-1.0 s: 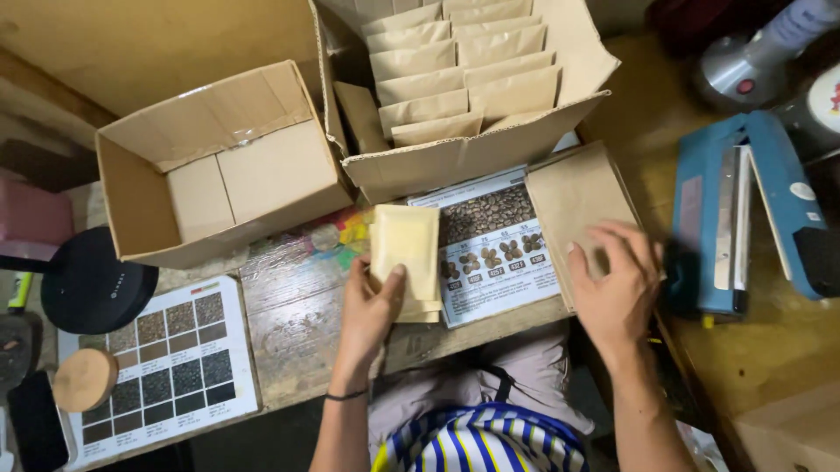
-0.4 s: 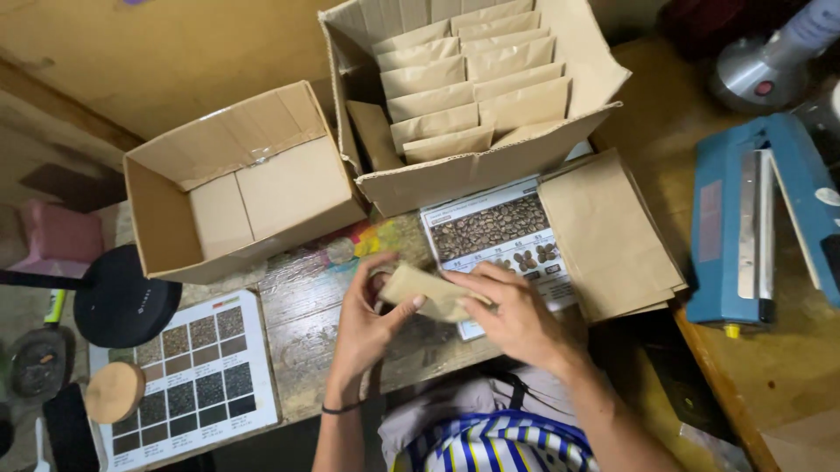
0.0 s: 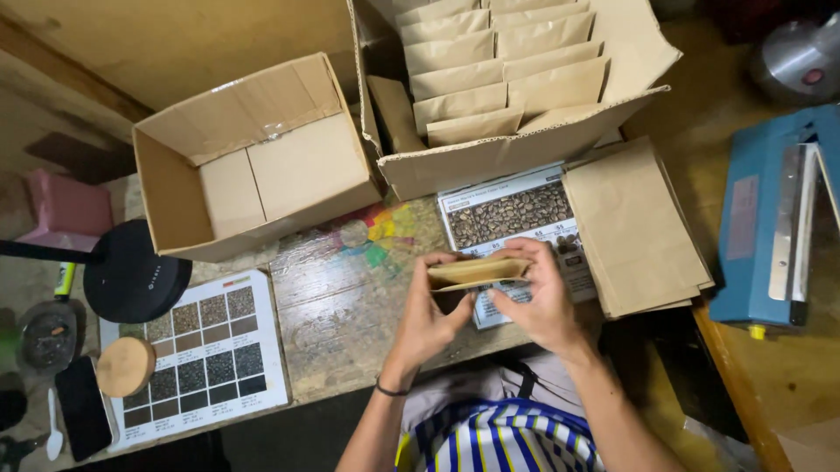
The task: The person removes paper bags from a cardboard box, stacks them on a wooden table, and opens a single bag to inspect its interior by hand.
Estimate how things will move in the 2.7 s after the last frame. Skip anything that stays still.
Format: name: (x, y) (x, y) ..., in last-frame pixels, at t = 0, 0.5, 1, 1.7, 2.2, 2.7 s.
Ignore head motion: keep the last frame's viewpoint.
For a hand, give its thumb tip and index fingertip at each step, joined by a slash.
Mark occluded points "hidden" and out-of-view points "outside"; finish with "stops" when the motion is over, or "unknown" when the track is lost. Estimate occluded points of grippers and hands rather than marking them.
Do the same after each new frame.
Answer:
stack of small cream paper sachets: (478, 273) (409, 286) (397, 274) stops
flat brown paper bag: (634, 231) (634, 231) (634, 231) (637, 214) (549, 250) (531, 251)
left hand: (476, 298)/(453, 260) (397, 283)/(385, 253) (422, 253)/(418, 234) (620, 306)/(605, 266) (536, 306)/(532, 298) (501, 309)/(505, 290)
right hand: (488, 294)/(506, 243) (470, 292)/(470, 265) (633, 260)/(670, 229) (674, 247)/(684, 243) (549, 290)/(530, 264) (516, 303)/(514, 277)

